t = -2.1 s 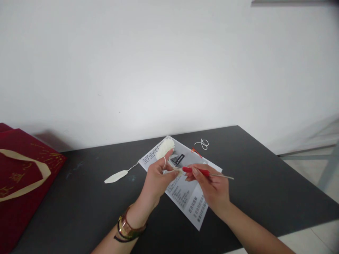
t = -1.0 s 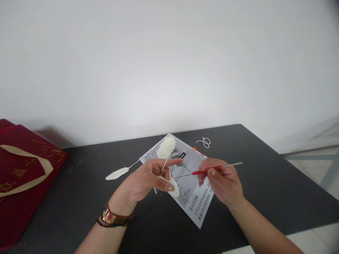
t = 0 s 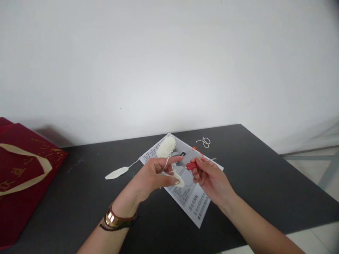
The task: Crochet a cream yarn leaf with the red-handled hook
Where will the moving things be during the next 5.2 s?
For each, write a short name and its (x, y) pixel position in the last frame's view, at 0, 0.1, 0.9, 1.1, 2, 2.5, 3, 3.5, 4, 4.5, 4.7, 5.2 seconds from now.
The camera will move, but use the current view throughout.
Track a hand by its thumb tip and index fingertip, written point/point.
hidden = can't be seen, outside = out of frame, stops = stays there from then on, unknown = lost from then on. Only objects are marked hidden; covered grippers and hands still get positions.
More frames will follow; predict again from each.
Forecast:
red-handled crochet hook: (194, 165) (194, 166) (196, 163) (196, 164) (198, 166) (193, 167) (194, 164) (193, 163) (195, 163) (194, 164) (195, 162) (196, 180)
cream crocheted leaf: (178, 181) (179, 181) (180, 177) (182, 181) (181, 188) (183, 182) (183, 172) (186, 176) (184, 175) (184, 176) (184, 174) (181, 169)
left hand: (182, 181)/(184, 161) (182, 182)/(184, 161) (183, 176)/(182, 174) (184, 178)/(183, 179) (183, 178)/(183, 186) (185, 176)/(185, 179) (184, 171)/(185, 165) (186, 176)/(185, 157) (185, 173)/(179, 150) (186, 174)/(175, 145) (185, 172)/(175, 145) (184, 170)/(179, 151)
right hand: (197, 159)/(192, 162) (197, 159)/(193, 162) (197, 158)/(195, 161) (197, 158)/(195, 160) (199, 158)/(196, 162) (195, 160)/(192, 163) (197, 158)/(192, 161) (198, 158)/(193, 159) (199, 156)/(194, 158) (198, 157)/(192, 160) (199, 155)/(193, 159) (193, 185)/(189, 179)

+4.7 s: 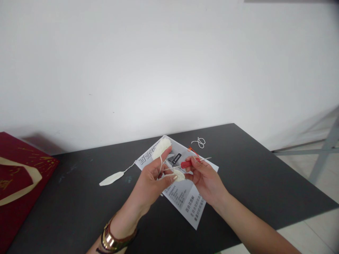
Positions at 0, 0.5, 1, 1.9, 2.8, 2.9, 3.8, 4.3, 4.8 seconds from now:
red-handled crochet hook: (189, 164) (189, 182) (194, 170) (210, 175) (190, 188) (191, 187) (189, 187) (193, 189) (195, 187)
cream crocheted leaf: (178, 176) (175, 171) (180, 191) (177, 195) (178, 172) (179, 172) (177, 171) (180, 172) (177, 169)
left hand: (178, 174)/(169, 147) (177, 172)/(173, 153) (180, 192)/(181, 162) (176, 194)/(182, 167) (176, 173)/(168, 150) (177, 172)/(168, 149) (176, 170)/(162, 144) (177, 172)/(159, 142) (174, 168)/(153, 140)
right hand: (192, 157)/(187, 160) (187, 187)/(182, 181) (198, 162)/(192, 168) (206, 177)/(199, 180) (184, 196)/(179, 188) (189, 193)/(182, 187) (186, 193)/(181, 190) (190, 194)/(185, 193) (193, 195)/(186, 189)

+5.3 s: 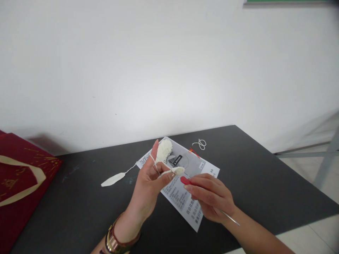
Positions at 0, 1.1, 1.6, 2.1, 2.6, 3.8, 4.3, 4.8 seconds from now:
red-handled crochet hook: (195, 188) (194, 184) (192, 190) (211, 185) (199, 168) (195, 178) (199, 177) (203, 172)
cream crocheted leaf: (177, 171) (177, 169) (175, 168) (174, 173) (177, 185) (173, 170) (173, 177) (170, 182)
left hand: (174, 170)/(155, 143) (174, 169)/(155, 143) (172, 169)/(156, 140) (173, 173)/(162, 144) (175, 184)/(178, 170) (177, 168)/(161, 149) (175, 174)/(168, 149) (172, 179)/(168, 150)
right hand: (196, 194)/(188, 189) (197, 189)/(187, 188) (192, 197)/(182, 189) (204, 186)/(196, 182) (201, 159)/(197, 165) (190, 180)/(184, 173) (195, 178)/(190, 176) (203, 173)/(198, 171)

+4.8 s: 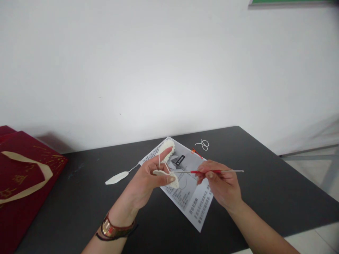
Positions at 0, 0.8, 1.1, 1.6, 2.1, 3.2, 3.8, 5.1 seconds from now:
red-handled crochet hook: (207, 171) (196, 165) (194, 165) (192, 181) (205, 171) (195, 165) (184, 156) (190, 161)
cream crocheted leaf: (173, 181) (175, 177) (179, 172) (176, 172) (173, 182) (182, 177) (175, 169) (183, 174)
left hand: (175, 177)/(172, 149) (177, 177)/(179, 159) (181, 172)/(177, 153) (182, 172)/(175, 152) (175, 180)/(174, 151) (185, 175)/(176, 151) (173, 163)/(166, 147) (182, 172)/(167, 147)
right hand: (207, 172)/(201, 170) (199, 160)/(195, 162) (196, 160)/(192, 161) (192, 184)/(184, 179) (207, 172)/(201, 171) (196, 161)/(192, 162) (176, 156)/(171, 158) (183, 164)/(175, 163)

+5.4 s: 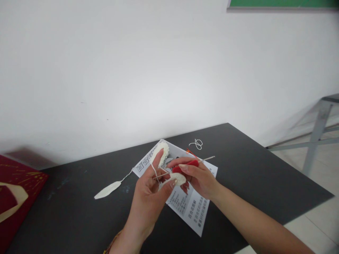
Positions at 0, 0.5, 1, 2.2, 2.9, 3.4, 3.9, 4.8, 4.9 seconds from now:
red-handled crochet hook: (186, 166) (186, 167) (187, 168) (184, 169) (188, 162) (190, 160) stops
cream crocheted leaf: (179, 179) (178, 179) (179, 180) (173, 184) (174, 172) (174, 171) (172, 169) stops
left hand: (177, 177)/(160, 151) (177, 176)/(162, 152) (177, 177)/(162, 152) (170, 182)/(169, 157) (173, 174)/(176, 147) (174, 169)/(177, 143) (169, 166)/(174, 145) (176, 164)/(175, 139) (175, 164)/(175, 139)
right hand: (179, 166)/(169, 166) (178, 174)/(169, 168) (177, 176)/(169, 168) (173, 178)/(173, 174) (174, 168)/(175, 166) (176, 167)/(176, 164) (177, 162)/(178, 161) stops

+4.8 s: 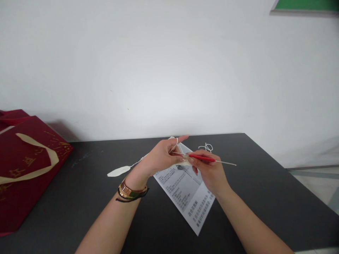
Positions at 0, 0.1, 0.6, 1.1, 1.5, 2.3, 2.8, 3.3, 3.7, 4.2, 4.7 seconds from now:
red-handled crochet hook: (202, 158) (201, 158) (202, 157) (203, 156) (204, 158) (203, 156) (202, 156) (198, 162) (200, 160) (207, 154) (209, 150)
cream crocheted leaf: (184, 162) (183, 163) (181, 160) (185, 157) (185, 156) (186, 157) (185, 157) (182, 161) (183, 159) (191, 157) (192, 160)
left hand: (186, 160)/(189, 137) (186, 160)/(189, 137) (181, 157)/(187, 139) (182, 156)/(186, 136) (182, 152)/(187, 135) (186, 156)/(185, 132) (186, 158)/(186, 131) (181, 158)/(189, 133) (183, 158)/(187, 131) (192, 157)/(189, 130) (192, 160)/(190, 131)
right hand: (188, 158)/(188, 156) (188, 159)/(188, 156) (188, 157)/(189, 154) (190, 156)/(191, 152) (191, 155)/(191, 152) (190, 155)/(191, 152) (189, 157)/(189, 153) (185, 160)/(184, 156) (187, 158)/(186, 154) (200, 151)/(194, 153) (207, 147)/(203, 147)

